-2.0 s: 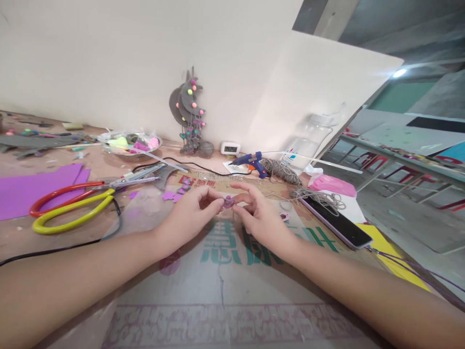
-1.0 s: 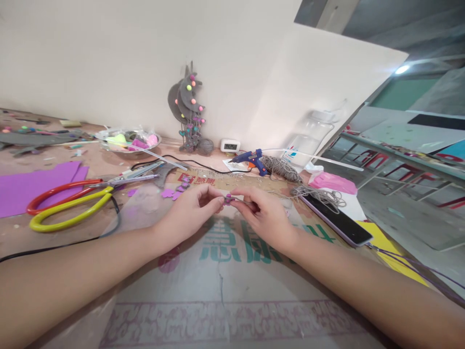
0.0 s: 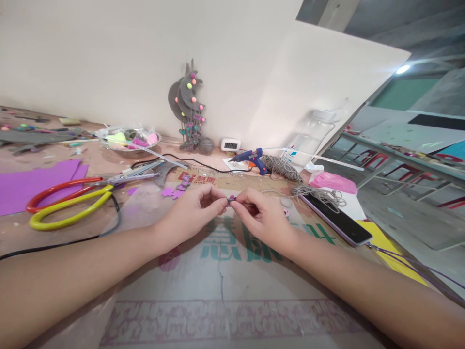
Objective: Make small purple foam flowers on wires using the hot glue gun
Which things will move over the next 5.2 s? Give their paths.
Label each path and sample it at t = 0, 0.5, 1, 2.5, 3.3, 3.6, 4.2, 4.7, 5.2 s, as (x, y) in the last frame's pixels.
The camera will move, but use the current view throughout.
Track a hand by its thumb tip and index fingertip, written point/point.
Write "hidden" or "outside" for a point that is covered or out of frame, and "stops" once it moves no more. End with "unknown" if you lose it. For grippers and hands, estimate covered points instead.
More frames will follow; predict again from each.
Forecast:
left hand: (228, 201)/(227, 206) (226, 198)/(228, 202) (228, 200)/(229, 204) (209, 179)/(215, 185) (222, 197)/(220, 191) (214, 195)/(219, 190) (222, 194)/(226, 194) (222, 200)/(223, 199) (217, 204)/(224, 200)
right hand: (234, 204)/(237, 209) (235, 204)/(238, 219) (234, 200)/(230, 202) (240, 191)/(236, 198) (239, 192)/(236, 198) (237, 194)/(235, 200) stops

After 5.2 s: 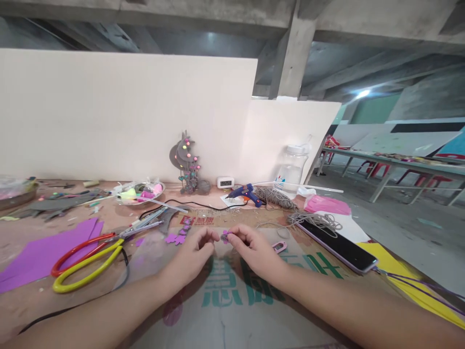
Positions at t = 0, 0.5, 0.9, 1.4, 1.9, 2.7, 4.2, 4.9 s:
small purple foam flower on a gray strand: (225, 236) (228, 234) (241, 215) (228, 233) (228, 232) (223, 238) stops
left hand: (212, 246)/(217, 241) (210, 238)/(214, 235) (222, 243)/(219, 245) (209, 244)/(214, 243) (222, 243)/(221, 248) (220, 236)/(224, 238) stops
right hand: (228, 235)/(228, 243) (232, 232)/(231, 238) (243, 213)/(243, 221) (231, 231)/(231, 238) (231, 231)/(232, 238) (226, 237)/(227, 245) stops

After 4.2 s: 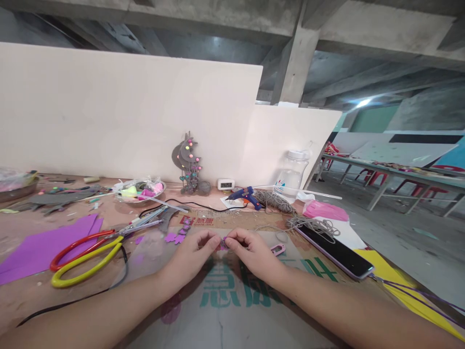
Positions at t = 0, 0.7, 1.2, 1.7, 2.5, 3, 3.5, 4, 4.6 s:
small purple foam flower on a gray strand: (223, 242) (223, 242) (223, 242) (223, 241) (223, 237) (223, 239) (223, 238) (218, 231) (216, 231)
left hand: (221, 237)/(221, 249) (220, 239)/(221, 249) (220, 240)/(222, 248) (220, 240)/(220, 250) (219, 237)/(221, 244) (220, 239)/(221, 246) (221, 240)/(222, 245) (215, 232)/(214, 237) (214, 230)/(212, 237)
right hand: (226, 240)/(226, 249) (226, 239)/(227, 248) (226, 240)/(227, 249) (226, 240)/(228, 249) (224, 242)/(226, 247) (228, 236)/(227, 242) (232, 231)/(230, 235) (221, 247)/(219, 230) (222, 269)/(212, 253)

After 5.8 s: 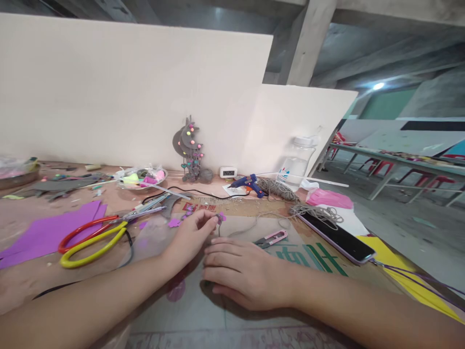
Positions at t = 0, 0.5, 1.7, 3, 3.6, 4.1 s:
blue hot glue gun: (247, 182) (247, 182) (271, 216) (261, 235) stops
left hand: (218, 217)/(217, 224) (220, 220)/(219, 227) (222, 224)/(220, 229) stops
right hand: (217, 290)/(208, 278) (259, 195)/(259, 185) (259, 224)/(261, 227) (251, 242)/(261, 241) stops

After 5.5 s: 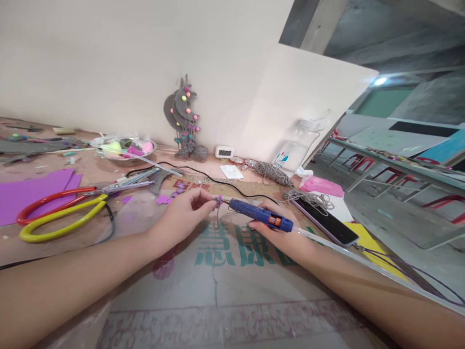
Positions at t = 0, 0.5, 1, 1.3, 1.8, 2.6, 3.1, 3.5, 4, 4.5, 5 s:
blue hot glue gun: (259, 214) (260, 213) (269, 192) (271, 170) (246, 165) stops
right hand: (247, 222)/(259, 221) (248, 219)/(258, 218) (265, 196)/(265, 211) (268, 175)/(267, 178) (246, 168)/(249, 171) (251, 177)/(252, 180) (222, 212)/(219, 194) (231, 213)/(224, 199) (230, 212)/(225, 201) (231, 208)/(230, 206) (231, 207)/(230, 210)

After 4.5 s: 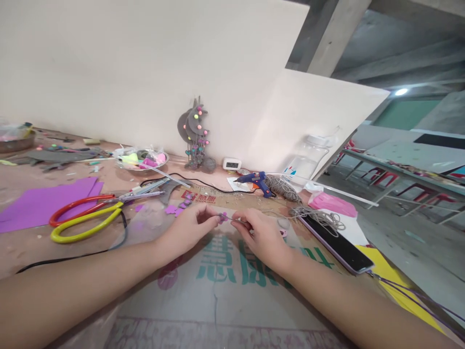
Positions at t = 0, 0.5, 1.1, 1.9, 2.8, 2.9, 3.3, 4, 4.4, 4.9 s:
small purple foam flower on a gray strand: (223, 217) (225, 220) (225, 218) (224, 219) (227, 226) (227, 226) (228, 227) (224, 222) (227, 227) (226, 224)
left hand: (222, 217)/(218, 222) (222, 222)/(220, 226) (223, 219)/(221, 225) (222, 220)/(220, 224) (224, 227)/(224, 232) (224, 228)/(226, 233) (227, 226)/(229, 233) (223, 221)/(222, 230) (225, 225)/(226, 234) (227, 231)/(230, 231)

